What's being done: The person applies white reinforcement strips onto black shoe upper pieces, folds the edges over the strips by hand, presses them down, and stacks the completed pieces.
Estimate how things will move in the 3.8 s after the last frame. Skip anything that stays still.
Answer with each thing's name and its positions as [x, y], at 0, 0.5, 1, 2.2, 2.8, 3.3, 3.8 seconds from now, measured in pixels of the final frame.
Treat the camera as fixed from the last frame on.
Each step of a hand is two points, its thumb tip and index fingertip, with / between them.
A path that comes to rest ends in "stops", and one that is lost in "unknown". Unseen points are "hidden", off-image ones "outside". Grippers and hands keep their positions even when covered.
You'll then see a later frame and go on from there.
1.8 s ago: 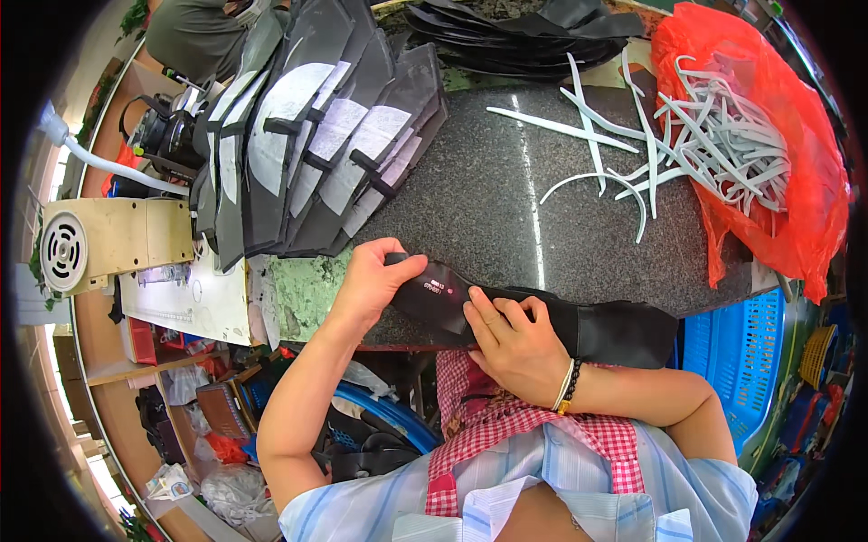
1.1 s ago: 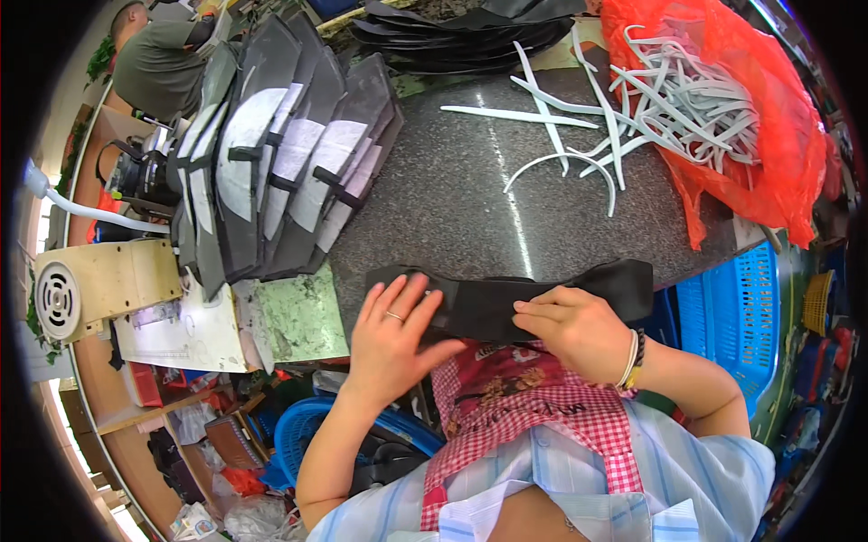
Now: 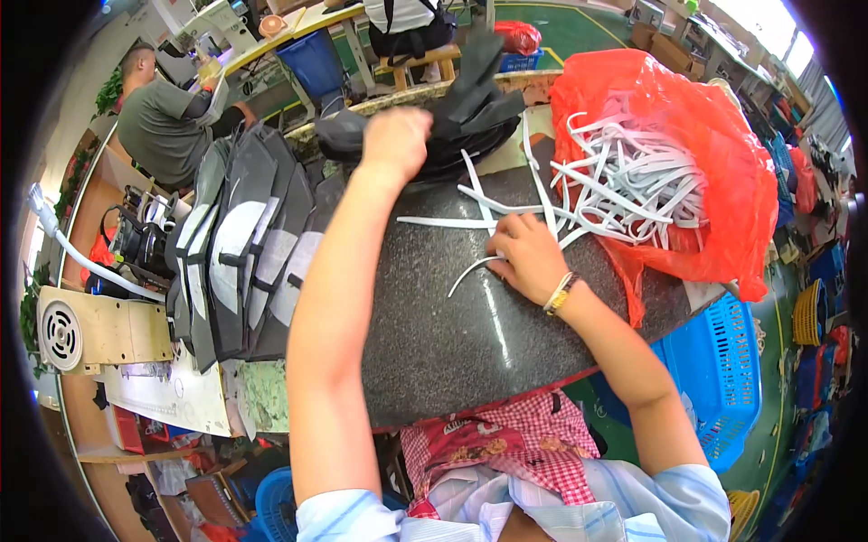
black shoe upper piece: [189, 236] [215, 219] [166, 198] [454, 350] [464, 345] stops
white reinforcement strip: [495, 257] [584, 226] [571, 243] [488, 368] [469, 368] stops
left hand: [423, 132]/[423, 127] [228, 248]/[211, 234] [149, 247]/[141, 229] [416, 374]/[412, 368] [450, 396]/[446, 378] [477, 391]/[493, 360] [502, 348]/[506, 301]
right hand: [496, 264]/[495, 249] [603, 179]/[599, 180] [589, 219]/[569, 222] [500, 367]/[497, 355] [488, 366]/[497, 352] [541, 339]/[547, 328] [554, 358]/[550, 332]

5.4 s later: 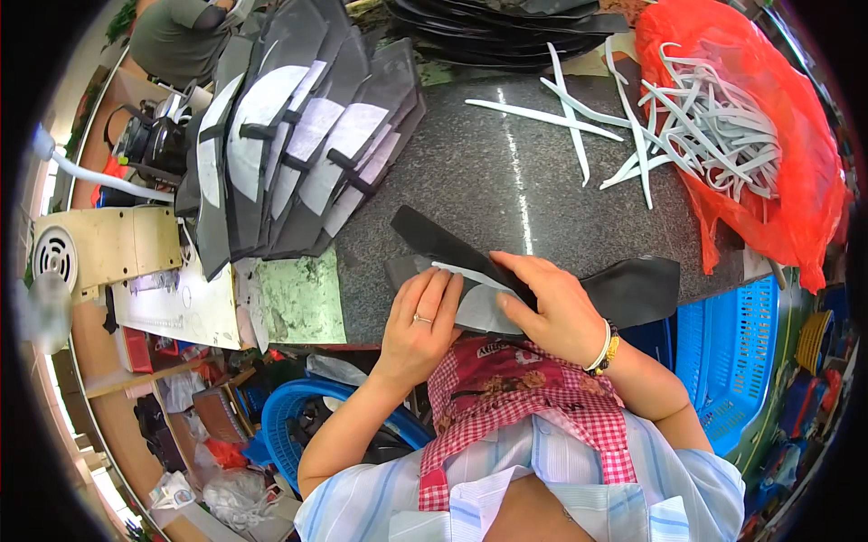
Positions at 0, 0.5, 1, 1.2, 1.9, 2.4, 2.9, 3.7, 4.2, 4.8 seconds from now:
black shoe upper piece: [522, 289] [518, 294] [517, 294] [526, 300] [518, 306] [519, 303] [517, 303] [518, 299] [526, 319] [499, 6]
white reinforcement strip: [545, 117] [545, 117] [545, 117] [545, 117] [545, 117] [545, 117] [545, 117] [545, 117] [545, 117] [515, 121]
left hand: [452, 324]/[461, 280] [430, 303]/[437, 274] [432, 296]/[439, 271] [439, 307]/[435, 284] [412, 263]/[398, 255] [471, 330]/[483, 291] [492, 343]/[506, 320] [436, 334]/[427, 317] [484, 334]/[469, 313] [512, 36]/[502, 24]
right hand: [504, 303]/[497, 257] [490, 280]/[482, 258] [485, 290]/[474, 262] [484, 332]/[466, 294] [477, 358]/[460, 305] [538, 343]/[520, 304] [542, 347]/[527, 328] [445, 335]/[417, 261] [509, 366]/[489, 321] [554, 137]/[557, 127]

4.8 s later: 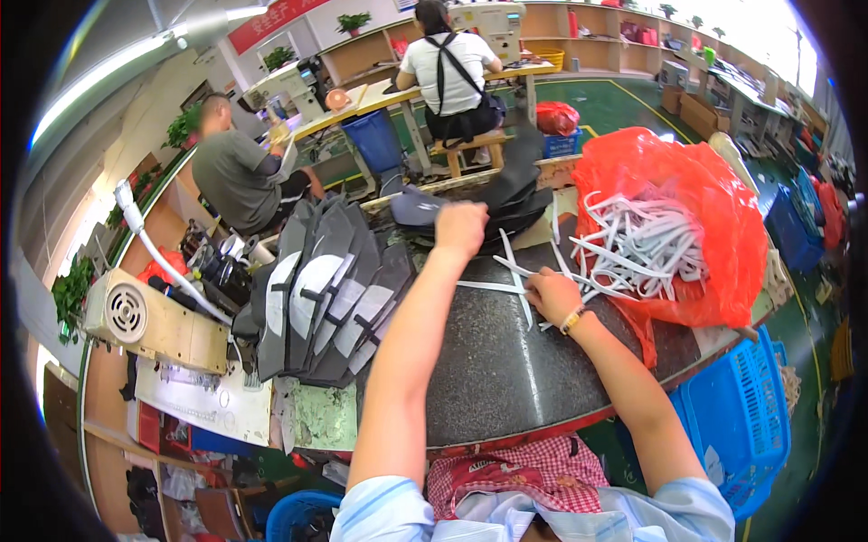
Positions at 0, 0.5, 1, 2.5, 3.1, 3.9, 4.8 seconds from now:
black shoe upper piece: [278, 289] [302, 275] [510, 379] [493, 395] [515, 390] [513, 387] [501, 405]
white reinforcement strip: [499, 287] [593, 261] [638, 337] [507, 387] [524, 387] [516, 389] [481, 402]
left hand: [495, 224]/[490, 214] [299, 300]/[281, 278] [497, 421]/[509, 398] [503, 441]/[507, 425] [520, 443]/[518, 426] [505, 439]/[520, 410] [533, 421]/[545, 398]
right hand: [535, 295]/[537, 287] [595, 246]/[584, 249] [656, 309]/[640, 315] [523, 399]/[528, 389] [578, 381]/[578, 370] [563, 382]/[576, 359] [592, 396]/[571, 373]

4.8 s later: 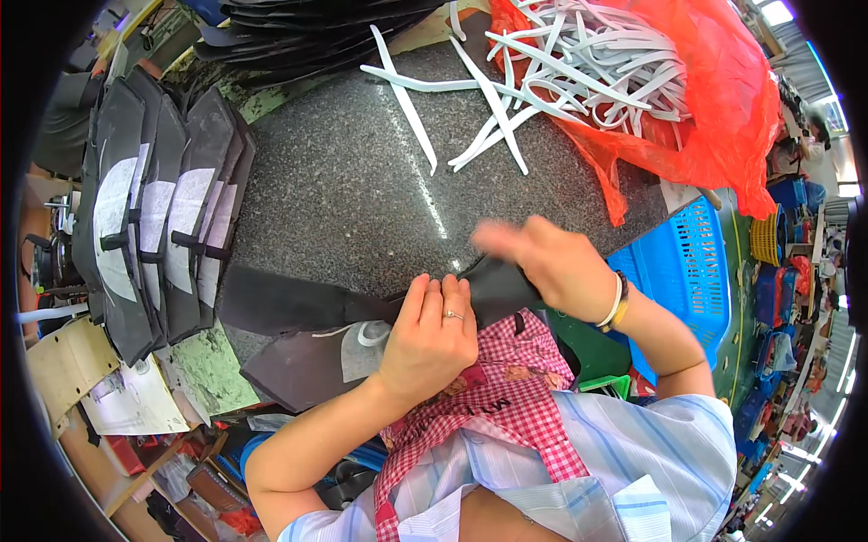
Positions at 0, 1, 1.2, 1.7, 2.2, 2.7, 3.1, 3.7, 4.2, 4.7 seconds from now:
black shoe upper piece: [400, 314] [381, 307] [386, 315] [380, 329] [380, 321] [401, 324] [404, 328] [403, 332] [395, 333] [408, 326]
white reinforcement strip: [369, 333] [355, 331] [360, 318] [351, 327] [348, 326] hidden hidden hidden hidden hidden
left hand: [452, 320]/[460, 284] [402, 381]/[399, 364] [380, 369]/[382, 335] [338, 346]/[320, 335] [322, 357]/[318, 331] [362, 367]/[333, 339] [326, 358]/[309, 340] [292, 332]/[284, 344] [345, 370]/[321, 339] [413, 367]/[414, 339]
right hand: [528, 270]/[491, 239] [451, 323]/[425, 277] [456, 338]/[415, 305] [385, 336]/[371, 306] [379, 326]/[367, 301] [390, 359]/[357, 334] [393, 366]/[352, 341] [400, 388]/[345, 349] [448, 359]/[410, 339] [503, 337]/[460, 317]

